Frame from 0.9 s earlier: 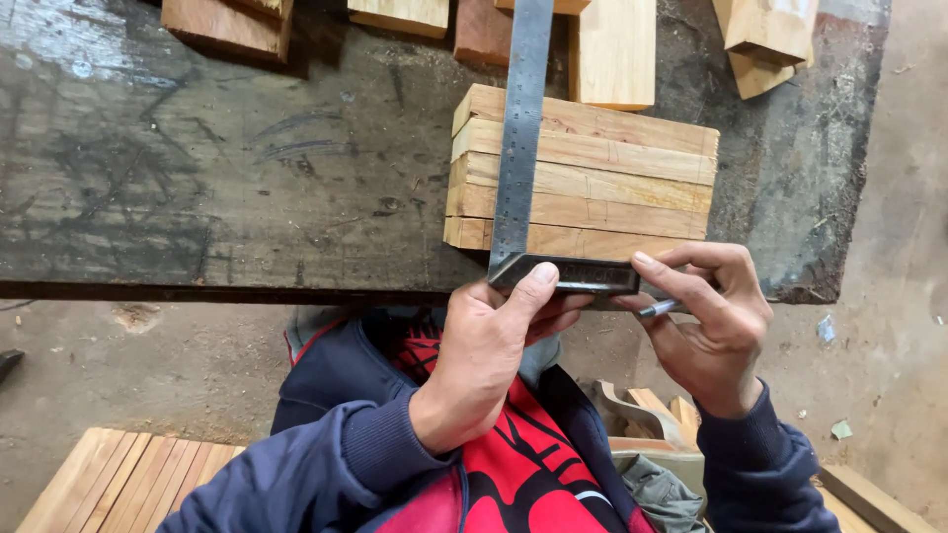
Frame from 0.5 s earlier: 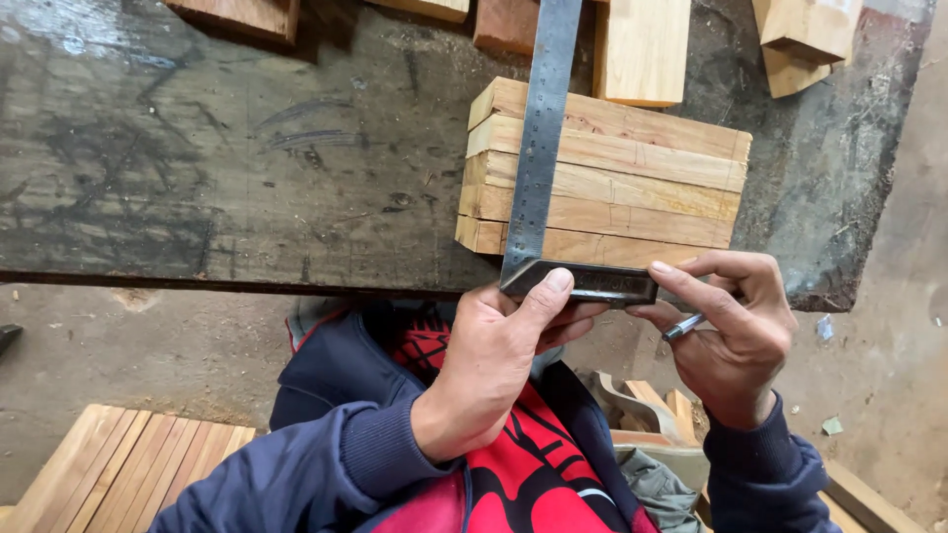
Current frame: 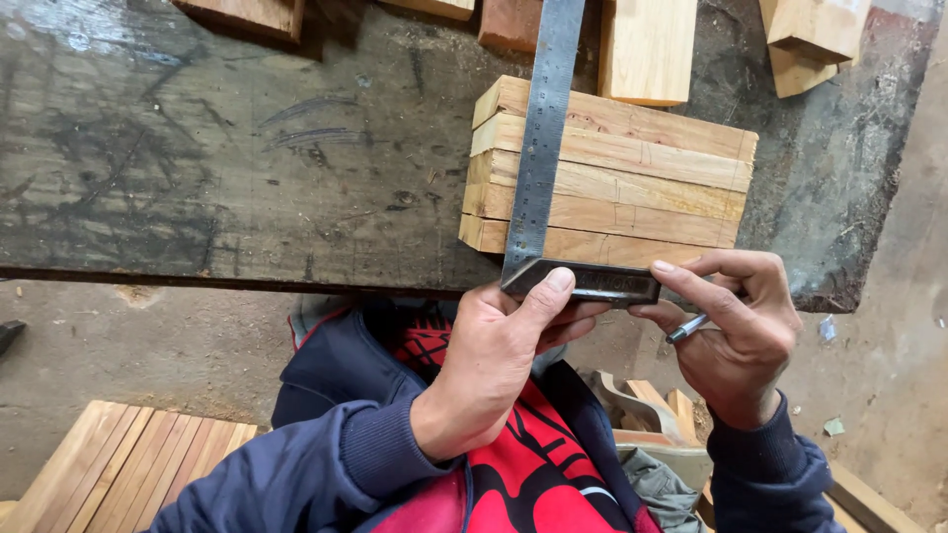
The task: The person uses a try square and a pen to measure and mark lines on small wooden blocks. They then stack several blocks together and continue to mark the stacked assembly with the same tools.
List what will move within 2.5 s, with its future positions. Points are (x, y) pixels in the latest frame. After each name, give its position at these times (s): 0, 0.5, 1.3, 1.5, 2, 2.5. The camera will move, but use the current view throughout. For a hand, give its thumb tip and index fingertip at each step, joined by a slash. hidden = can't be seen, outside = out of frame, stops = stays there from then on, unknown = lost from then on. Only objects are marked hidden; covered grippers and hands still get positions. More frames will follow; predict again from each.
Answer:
metal try square with black handle: (535, 185) (533, 190) (533, 188) (533, 186) (532, 187) (530, 236)
silver pen: (687, 327) (686, 328) (688, 326) (768, 322) (807, 173) (563, 126)
right hand: (638, 297)/(668, 268) (638, 300)/(667, 266) (638, 299)/(667, 265) (730, 300)/(721, 266) (782, 173)/(812, 100) (522, 177)/(531, 136)

